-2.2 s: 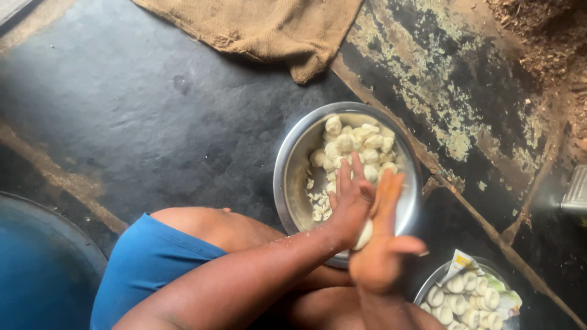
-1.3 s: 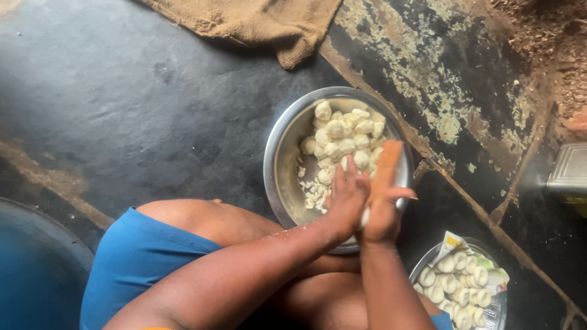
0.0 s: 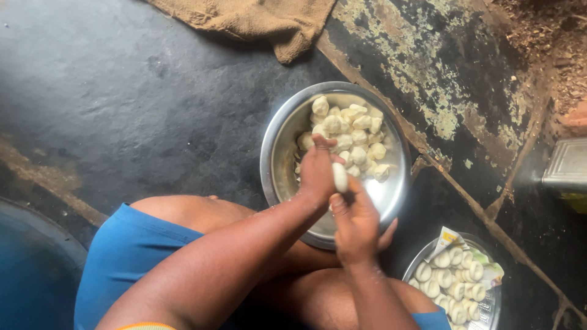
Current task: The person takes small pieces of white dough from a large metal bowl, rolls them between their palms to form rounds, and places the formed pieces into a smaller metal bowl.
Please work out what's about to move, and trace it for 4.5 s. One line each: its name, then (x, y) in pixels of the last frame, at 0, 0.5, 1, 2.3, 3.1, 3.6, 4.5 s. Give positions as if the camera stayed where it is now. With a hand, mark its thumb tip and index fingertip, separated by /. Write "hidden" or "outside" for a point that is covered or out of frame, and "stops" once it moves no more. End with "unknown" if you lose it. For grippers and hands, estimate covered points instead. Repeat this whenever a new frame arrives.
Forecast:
small white dough piece: (339, 177) (352, 220) (346, 220) outside outside hidden hidden
left hand: (317, 135)/(337, 144) (352, 169)/(370, 191) (358, 174)/(343, 164) (336, 195)/(323, 171) (333, 181)/(328, 159) (328, 162)/(329, 156) (365, 206)/(353, 223)
right hand: (340, 191)/(345, 169) (374, 201)/(359, 172) (386, 192)/(367, 162) outside outside outside (347, 223)/(356, 200)

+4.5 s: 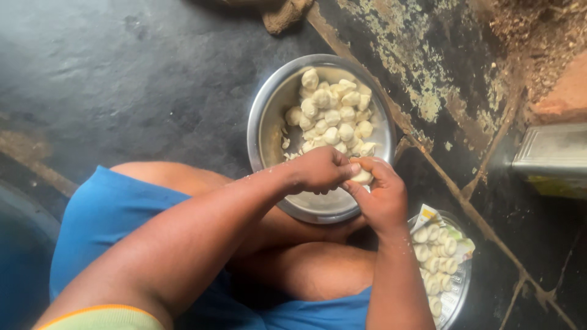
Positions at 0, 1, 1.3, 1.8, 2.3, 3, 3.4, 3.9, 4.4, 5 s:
small white dough piece: (361, 175) hidden hidden hidden (339, 194) (336, 195) (344, 189) (346, 146) (325, 157) (332, 206)
left hand: (360, 167)/(346, 184) (338, 135)/(347, 125) (350, 147)/(348, 127) (343, 143)/(333, 122) (345, 145)/(329, 123) (345, 145)/(329, 125) (347, 140)/(344, 125) (330, 124)/(349, 154) (311, 113)/(316, 120) (343, 167)/(344, 182)
right hand: (343, 182)/(352, 160) (367, 156)/(368, 133) (379, 161)/(369, 131) (381, 162)/(362, 129) (389, 166)/(364, 127) (390, 159)/(357, 125) (403, 163)/(374, 125) (349, 163)/(356, 146) (342, 183)/(325, 162) (358, 172)/(348, 138)

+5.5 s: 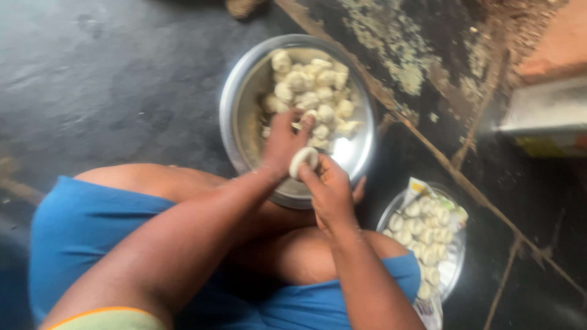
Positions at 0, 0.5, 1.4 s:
small white dough piece: (304, 162) (453, 291) hidden
left hand: (311, 115)/(301, 109) (296, 120)/(283, 122) (296, 95)/(287, 97)
right hand: (312, 158)/(307, 149) (447, 289)/(456, 285) (432, 266)/(437, 263)

